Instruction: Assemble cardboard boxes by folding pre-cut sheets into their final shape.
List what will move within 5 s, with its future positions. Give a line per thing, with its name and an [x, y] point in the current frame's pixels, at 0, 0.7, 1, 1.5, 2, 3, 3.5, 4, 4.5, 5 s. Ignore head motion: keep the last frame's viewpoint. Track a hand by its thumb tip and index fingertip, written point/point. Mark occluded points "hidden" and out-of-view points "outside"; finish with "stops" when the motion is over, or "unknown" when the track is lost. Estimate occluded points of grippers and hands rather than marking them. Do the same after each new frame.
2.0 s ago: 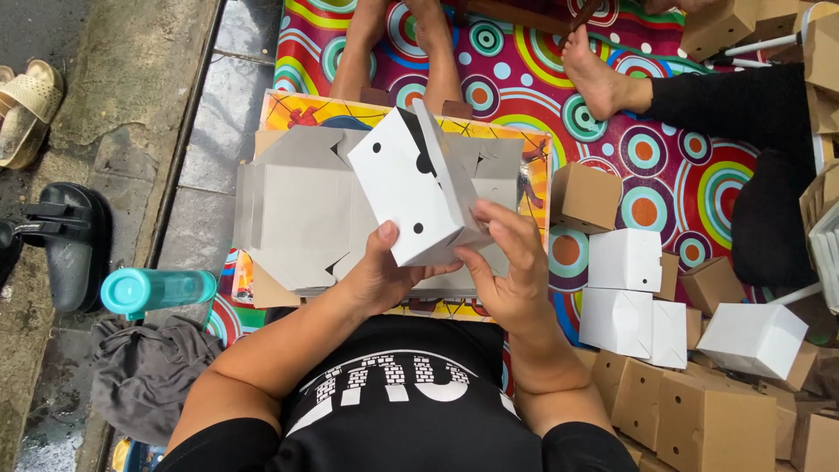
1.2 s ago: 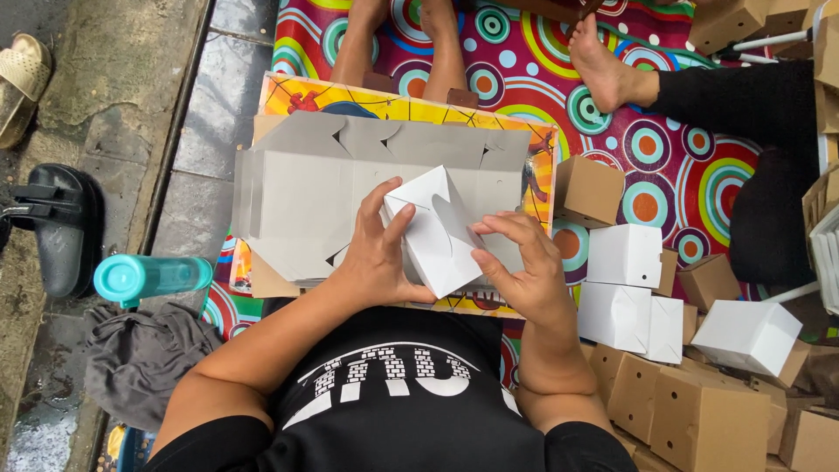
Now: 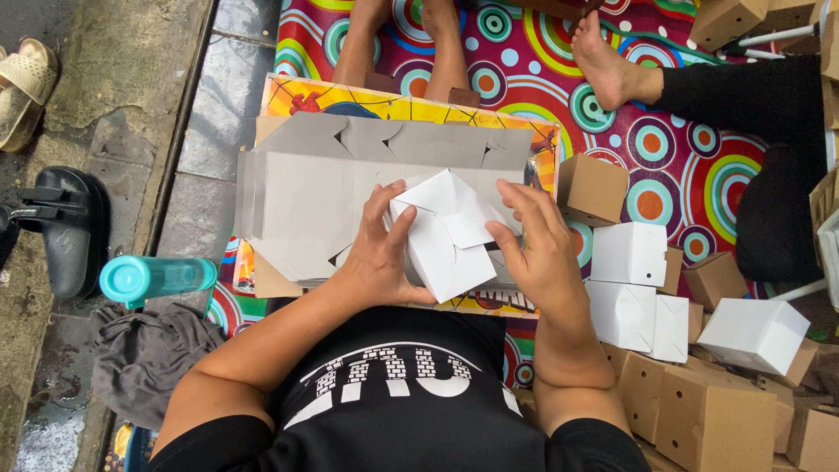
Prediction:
white cardboard box: [448, 233] [440, 217] [452, 210] [459, 205] [459, 206] [811, 417] [797, 399] stops
white die-cut cardboard box sheet: [361, 194] [361, 194] [361, 194] [361, 194] [361, 194] [361, 194] [361, 194] [361, 194] [441, 202] [444, 180]
left hand: [450, 303]/[420, 209] [424, 246]/[383, 171] [452, 274]/[406, 177] [434, 280]/[409, 167] [434, 263]/[387, 160] [434, 283]/[439, 257] [434, 287]/[429, 263] [433, 291]/[431, 259] [427, 293]/[440, 254] [418, 212]/[418, 213]
right hand: [493, 224]/[501, 185] [453, 270]/[482, 180] [445, 261]/[494, 179] [438, 259]/[498, 174] [482, 228]/[532, 169] outside/[803, 347] [572, 181]/[577, 161] [526, 159]/[526, 152] [522, 190]/[552, 141] [555, 231]/[560, 221]

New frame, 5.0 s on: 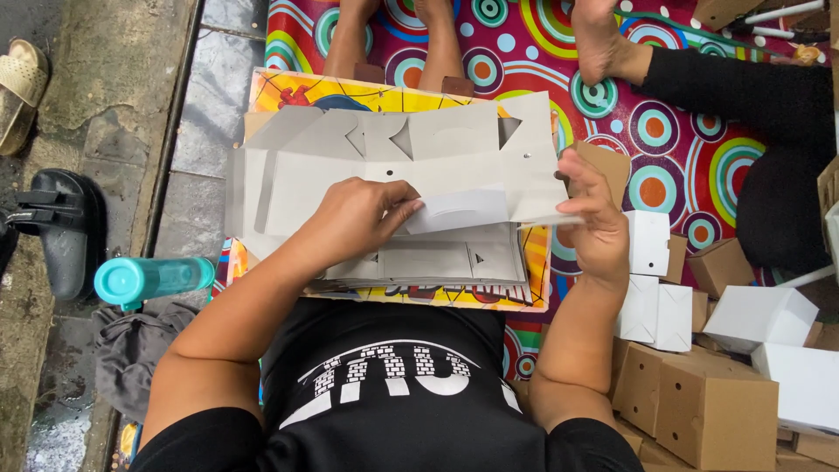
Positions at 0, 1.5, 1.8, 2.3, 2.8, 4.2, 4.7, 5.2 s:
white die-cut cardboard box sheet: [413, 170] [402, 154] [422, 150] [457, 153] [473, 152] [443, 210] [434, 210] [441, 214]
left hand: [412, 204]/[413, 205] [393, 243]/[350, 200] [422, 213]/[424, 185] [440, 212]/[455, 200] [433, 233]/[421, 219] [408, 228]/[421, 228] [412, 221]/[409, 238] [412, 228]/[403, 245]
right hand: [553, 220]/[557, 209] [521, 217]/[538, 209] [501, 214]/[514, 212] [489, 210]/[499, 213] [500, 243]/[520, 218] [471, 227]/[477, 192] [457, 224]/[471, 193] [457, 214]/[476, 195]

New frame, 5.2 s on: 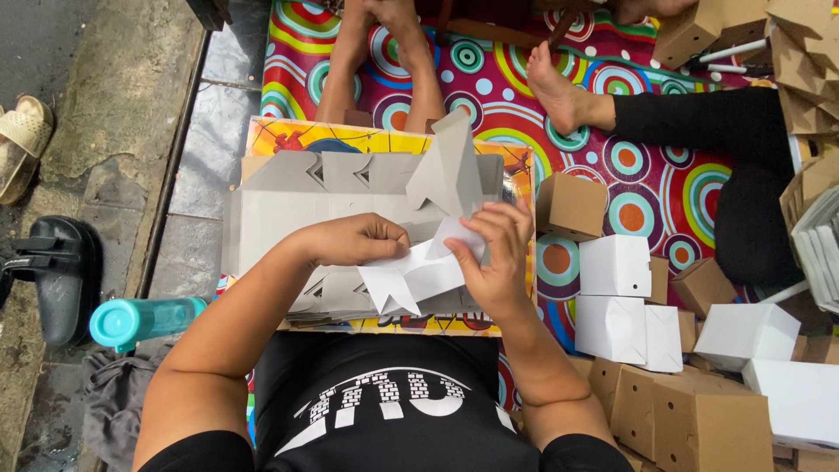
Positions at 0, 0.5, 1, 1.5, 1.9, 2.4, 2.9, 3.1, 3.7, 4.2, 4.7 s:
white die-cut cardboard box sheet: [430, 236] [421, 246] [419, 250] [422, 237] [422, 238] [413, 225] [421, 232] [427, 221] [426, 195] [409, 180] [426, 189]
left hand: [405, 254]/[397, 270] [407, 249]/[402, 263] [405, 242]/[408, 255] [411, 266]/[387, 242] [407, 260]/[384, 238] [394, 245]/[361, 221] [413, 261]/[412, 233] [415, 264]/[403, 206] [363, 227]/[425, 205] [322, 218]/[393, 184] [362, 221]/[412, 205]
right hand: [447, 239]/[463, 221] [426, 274]/[427, 250] [428, 306]/[426, 248] [424, 296]/[432, 238] [416, 295]/[429, 240] [414, 286]/[425, 229] [413, 291]/[420, 234] [422, 284]/[421, 223] [417, 259]/[471, 221] [521, 225]/[560, 195] [469, 236]/[498, 205]

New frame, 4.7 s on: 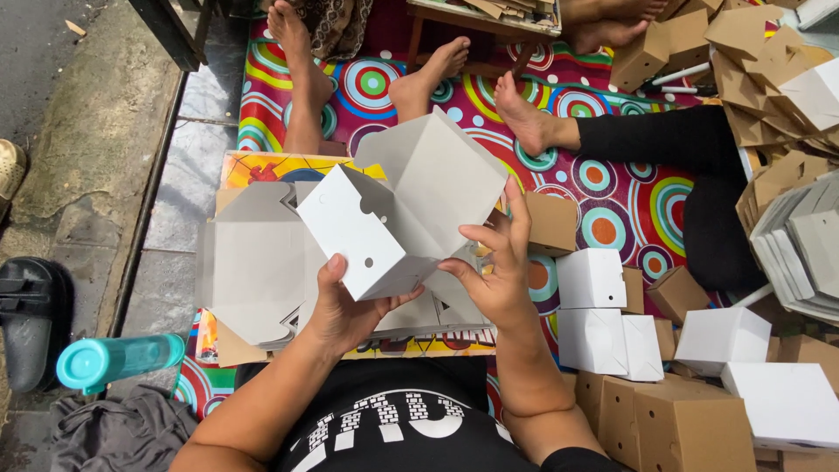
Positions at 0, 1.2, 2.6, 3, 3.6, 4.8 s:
white die-cut cardboard box sheet: [397, 216] [377, 256] [394, 277] [393, 270] [402, 274] [383, 257]
left hand: [334, 251]/[386, 232] [412, 326]/[317, 230] [414, 324]/[382, 260] [412, 315]/[377, 254] [428, 334]/[391, 255] [392, 319]/[343, 238]
right hand: [443, 260]/[467, 229] [465, 324]/[456, 254] [429, 261]/[424, 238] [437, 255]/[414, 253] [432, 283]/[433, 235] [396, 312]/[431, 230]

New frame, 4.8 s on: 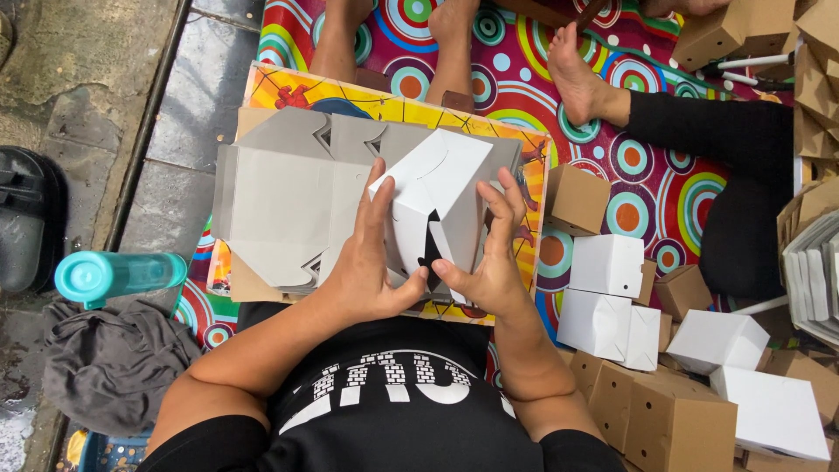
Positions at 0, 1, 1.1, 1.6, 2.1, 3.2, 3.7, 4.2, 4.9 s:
white die-cut cardboard box sheet: [437, 203] [635, 190] [751, 236] [758, 365] [669, 250] [681, 211] stops
white die-cut cardboard box sheet: [328, 203] [328, 203] [328, 203] [328, 203] [328, 203] [367, 186] [366, 186] [364, 179] [373, 169]
left hand: [427, 272]/[391, 174] [435, 296]/[448, 231] [429, 309]/[445, 246] [426, 278]/[425, 264] [409, 304]/[404, 258] [395, 221]/[398, 218] [402, 224]/[404, 225] [411, 230]/[408, 237] [373, 266]/[374, 245]
right hand: [429, 264]/[481, 182] [647, 241]/[645, 199] [729, 278]/[724, 238] [710, 253]/[716, 230] [530, 227]/[536, 198] [466, 225]/[467, 222] [458, 229]/[459, 232] [444, 235]/[446, 234] [492, 215]/[492, 210]

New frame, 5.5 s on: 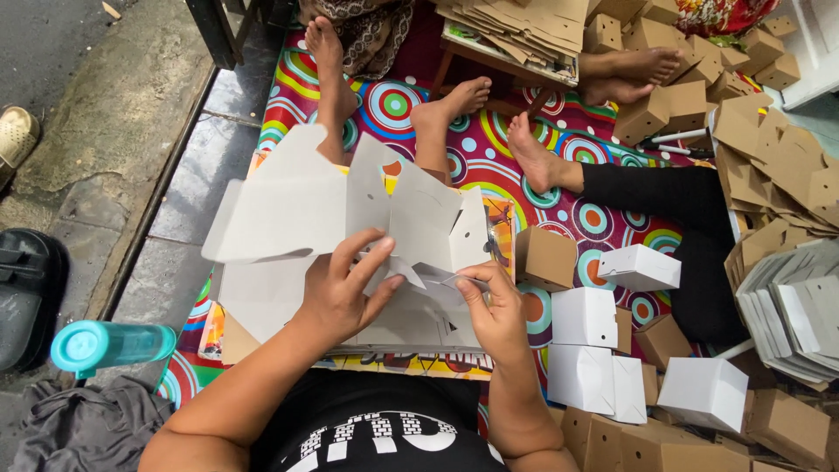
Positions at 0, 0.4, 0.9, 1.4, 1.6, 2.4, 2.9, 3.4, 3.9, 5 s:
white die-cut cardboard box sheet: [367, 216] [384, 216] [390, 217] [378, 229] [369, 241] [399, 248] [387, 256] [408, 278] [392, 281] [405, 275]
left hand: [396, 280]/[391, 243] [418, 277]/[414, 242] [417, 267]/[416, 241] [408, 284]/[421, 261] [401, 292]/[410, 269] [390, 298]/[402, 311] [411, 301]/[400, 317] [373, 345]/[388, 357] [390, 317]/[381, 331] [400, 301]/[394, 313]
right hand: [460, 280]/[461, 275] [442, 283]/[443, 277] [435, 273]/[438, 266] [426, 276]/[432, 267] [416, 285]/[421, 275] [450, 321]/[471, 269] [420, 341]/[437, 290] [493, 308]/[476, 270] [437, 313]/[434, 260] [422, 318]/[420, 282]

